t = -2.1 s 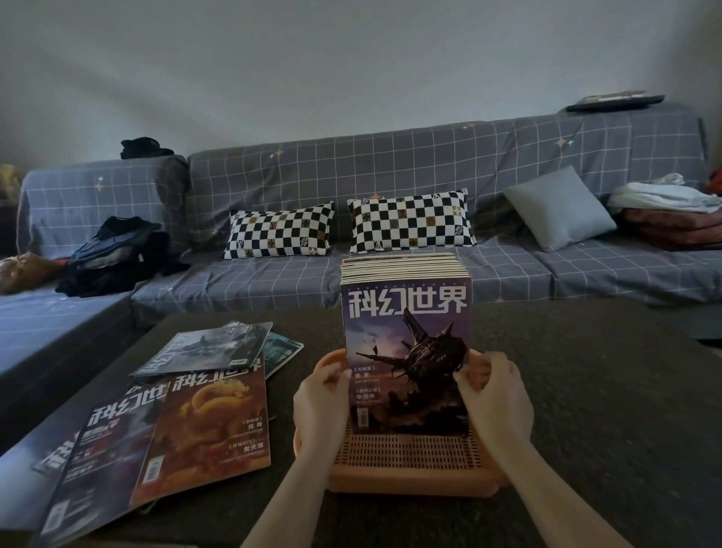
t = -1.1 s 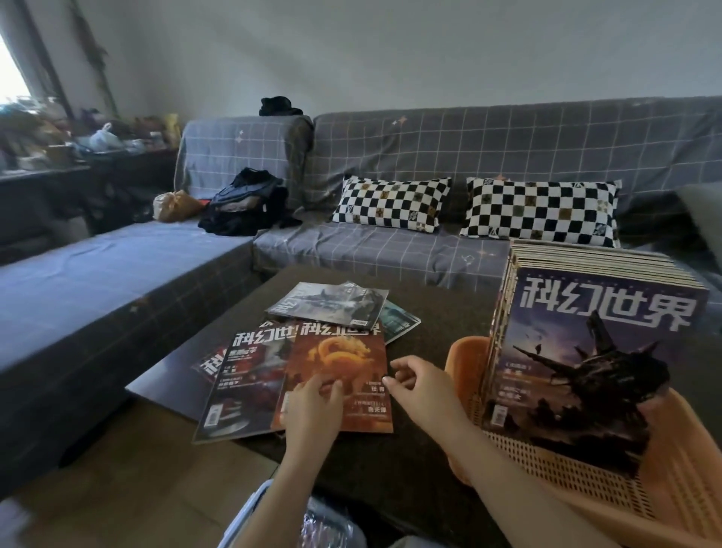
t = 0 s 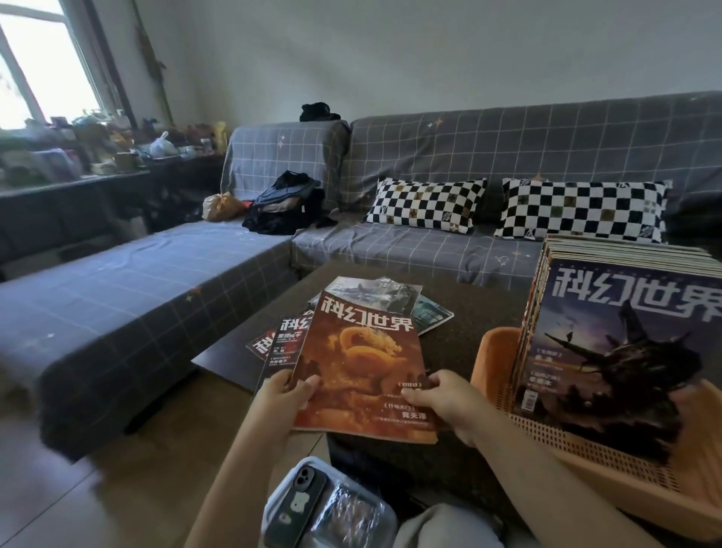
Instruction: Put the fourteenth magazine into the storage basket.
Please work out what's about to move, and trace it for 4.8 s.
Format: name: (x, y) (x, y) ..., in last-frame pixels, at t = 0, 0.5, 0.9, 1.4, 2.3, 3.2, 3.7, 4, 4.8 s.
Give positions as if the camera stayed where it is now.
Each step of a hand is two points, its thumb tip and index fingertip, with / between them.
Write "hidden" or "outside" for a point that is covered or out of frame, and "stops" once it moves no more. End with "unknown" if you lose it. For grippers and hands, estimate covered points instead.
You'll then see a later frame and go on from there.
orange magazine with golden dragon cover: (363, 364) (460, 323) (589, 312) (603, 344) (597, 363) (587, 364) (588, 365) (584, 365) (584, 361)
left hand: (319, 377)/(316, 380) (402, 341)/(402, 337) (532, 342)/(523, 325) (555, 373)/(557, 360) (545, 357)/(529, 351) (580, 342)/(533, 315) (598, 342)/(546, 311) (597, 350)/(550, 316) (581, 373)/(534, 331)
right hand: (399, 391)/(416, 385) (514, 360)/(529, 346) (658, 368)/(687, 352) (681, 397)/(699, 374) (685, 402)/(706, 378) (648, 368)/(676, 348) (653, 365)/(656, 340) (642, 363)/(659, 337) (655, 393)/(699, 364)

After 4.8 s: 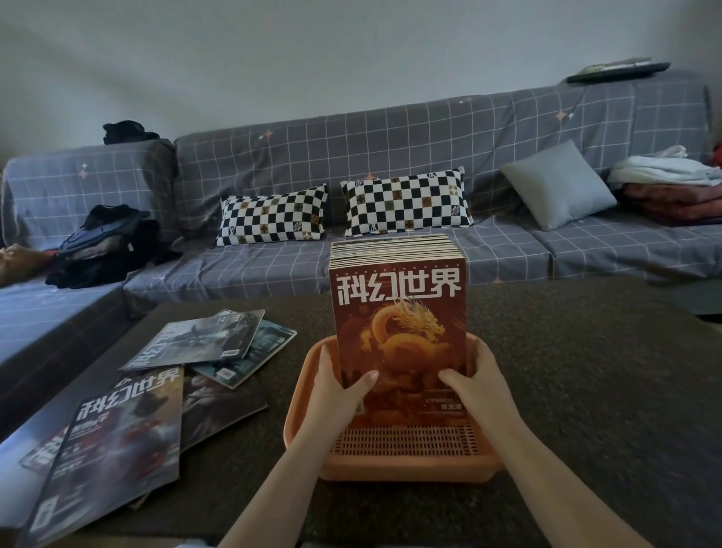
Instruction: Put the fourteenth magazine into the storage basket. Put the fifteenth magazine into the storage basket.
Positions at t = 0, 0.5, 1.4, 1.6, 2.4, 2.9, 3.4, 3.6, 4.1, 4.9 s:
orange magazine with golden dragon cover: (402, 346) (402, 344) (427, 337) (427, 337) (427, 337) (427, 337) (427, 337) (427, 337) hidden hidden
light grey magazine with spacecraft cover: (197, 339) (197, 339) (197, 339) (197, 339) (193, 341) (185, 337) (263, 349) (323, 340) (401, 331) (407, 347)
left hand: (379, 369)/(343, 338) (362, 378)/(327, 346) (225, 346)/(220, 337) (204, 348)/(200, 345) (208, 356)/(210, 362) (174, 369)/(160, 354) (193, 430)/(193, 377) (258, 412)/(255, 367) (343, 361)/(344, 354) (347, 361)/(346, 352)
right hand: (434, 366)/(457, 331) (439, 381)/(466, 355) (258, 349)/(260, 336) (241, 345)/(251, 334) (221, 358)/(225, 359) (222, 352)/(230, 339) (302, 358)/(297, 334) (364, 349)/(361, 316) (446, 350)/(449, 334) (454, 361)/(460, 342)

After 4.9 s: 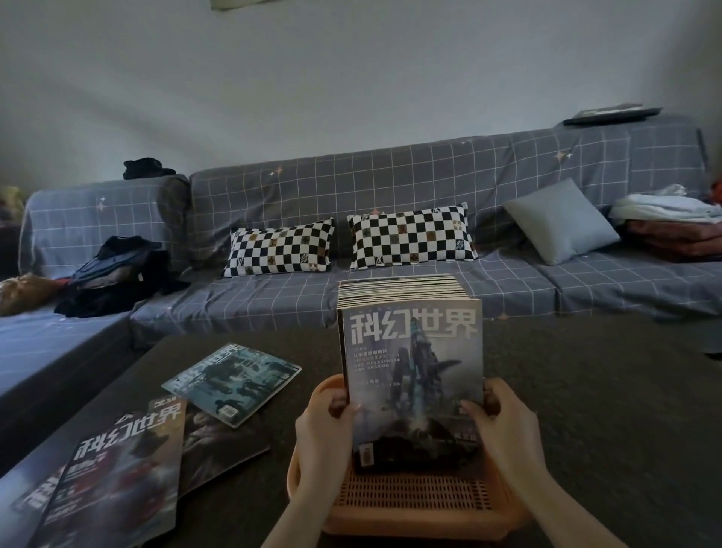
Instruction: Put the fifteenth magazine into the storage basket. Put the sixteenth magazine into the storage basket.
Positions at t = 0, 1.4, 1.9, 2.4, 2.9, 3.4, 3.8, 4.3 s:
light grey magazine with spacecraft cover: (414, 388) (411, 390) (419, 371) stops
left hand: (354, 402)/(352, 393) (344, 414)/(350, 411) (326, 409)/(334, 405) (232, 411)/(236, 402) (218, 407)/(218, 409) (231, 397)/(217, 411) (235, 395)/(230, 404) (233, 401)/(236, 396)
right hand: (463, 404)/(468, 384) (463, 413)/(481, 393) (393, 423)/(396, 411) (268, 396)/(271, 385) (254, 384)/(274, 373) (256, 393)/(277, 392) (259, 391)/(278, 393) (255, 387)/(276, 384)

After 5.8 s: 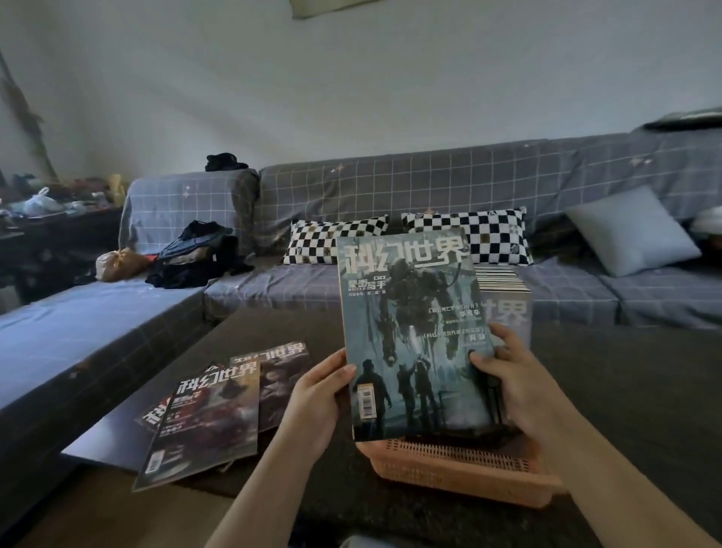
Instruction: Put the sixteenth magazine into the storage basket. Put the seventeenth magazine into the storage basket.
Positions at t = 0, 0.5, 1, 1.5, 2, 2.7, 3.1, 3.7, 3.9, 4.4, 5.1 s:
teal magazine with robot cover: (415, 336) (474, 369) (468, 376) (465, 377) (462, 377) (473, 370) stops
brown magazine with red machine cover: (205, 420) (205, 420) (205, 420) (205, 420) (205, 420) (205, 420) (205, 420) (214, 414) (216, 416) (224, 424) (352, 363)
left hand: (356, 367)/(364, 350) (412, 363)/(410, 355) (411, 362)/(413, 353) (412, 364)/(409, 346) (414, 366)/(414, 349) (392, 366)/(390, 354) (318, 382)/(323, 374) (190, 433)/(187, 431) (174, 441)/(160, 441) (176, 462)/(174, 459) (286, 412)/(287, 395)
right hand: (468, 355)/(471, 325) (523, 370)/(535, 359) (519, 377)/(528, 370) (512, 379)/(534, 352) (511, 380)/(528, 351) (474, 382)/(477, 384) (355, 384)/(355, 382) (254, 428)/(265, 417) (248, 432)/(261, 424) (270, 433)/(270, 425) (399, 373)/(404, 352)

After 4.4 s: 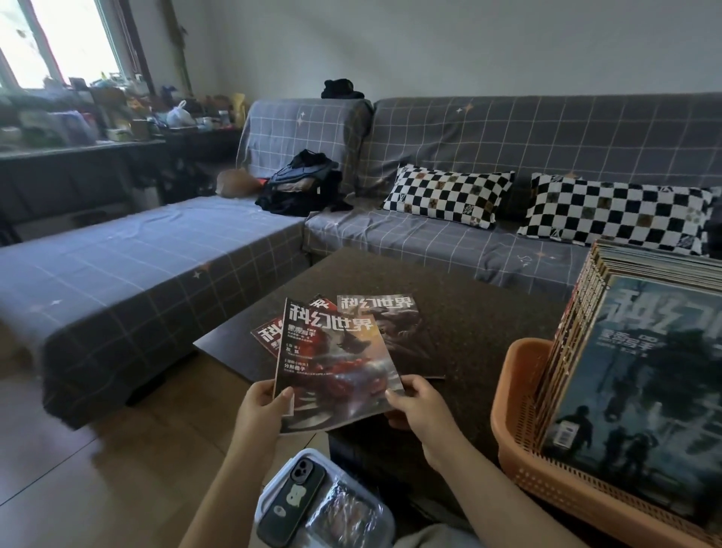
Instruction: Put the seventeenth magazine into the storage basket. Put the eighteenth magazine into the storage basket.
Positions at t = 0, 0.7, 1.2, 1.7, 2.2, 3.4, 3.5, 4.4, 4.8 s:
brown magazine with red machine cover: (334, 364) (525, 351) (693, 376) (666, 405) (658, 406) (669, 390) stops
left hand: (290, 389)/(288, 385) (442, 390)/(444, 369) (590, 397)/(588, 370) (582, 390)/(576, 379) (570, 385)/(562, 370) (543, 370)/(543, 358) (518, 366)/(518, 352) (365, 343)/(350, 345) (352, 359)/(343, 347)
right hand: (387, 391)/(386, 382) (604, 385)/(605, 356) outside outside outside (663, 421)/(677, 410) (613, 403)/(617, 393) (416, 350)/(434, 346) (421, 352)/(436, 359)

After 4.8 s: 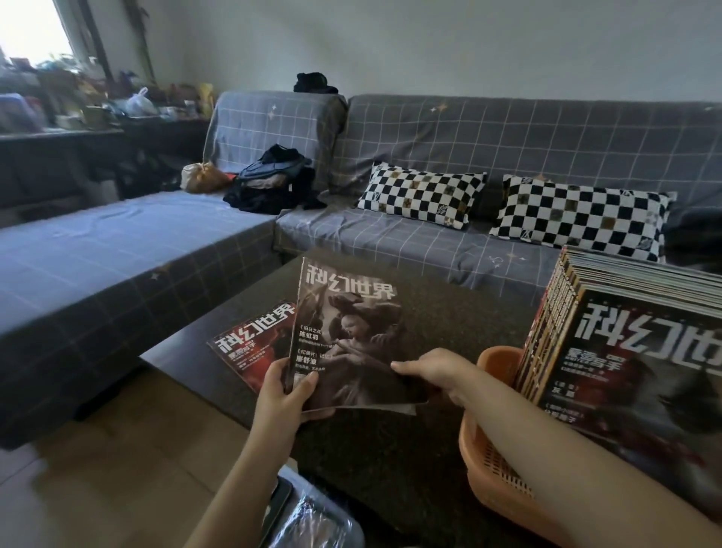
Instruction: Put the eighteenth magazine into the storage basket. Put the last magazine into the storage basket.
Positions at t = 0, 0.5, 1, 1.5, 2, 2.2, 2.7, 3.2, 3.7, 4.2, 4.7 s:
dark sepia magazine with figure cover: (354, 336) (434, 329) (611, 368) (620, 417) (619, 424) (616, 421) (608, 418) (609, 418) (615, 409) stops
red and black magazine: (255, 345) (255, 345) (255, 345) (255, 345) (255, 345) (255, 345) (255, 345) (255, 345) (255, 345) (255, 345) (283, 357)
left hand: (313, 373)/(303, 361) (367, 399)/(352, 357) (520, 344)/(522, 327) (552, 392)/(550, 381) (550, 390)/(550, 384) (550, 389)/(551, 376) (572, 404)/(546, 361) (557, 402)/(555, 379) (523, 397)/(523, 373) (343, 382)/(345, 360) (282, 389)/(277, 370)
right hand: (387, 364)/(404, 370) (484, 345)/(480, 315) (702, 402)/(709, 350) outside outside outside (707, 456)/outside outside (644, 450)/(661, 441) (404, 369)/(402, 358) (342, 361)/(358, 345)

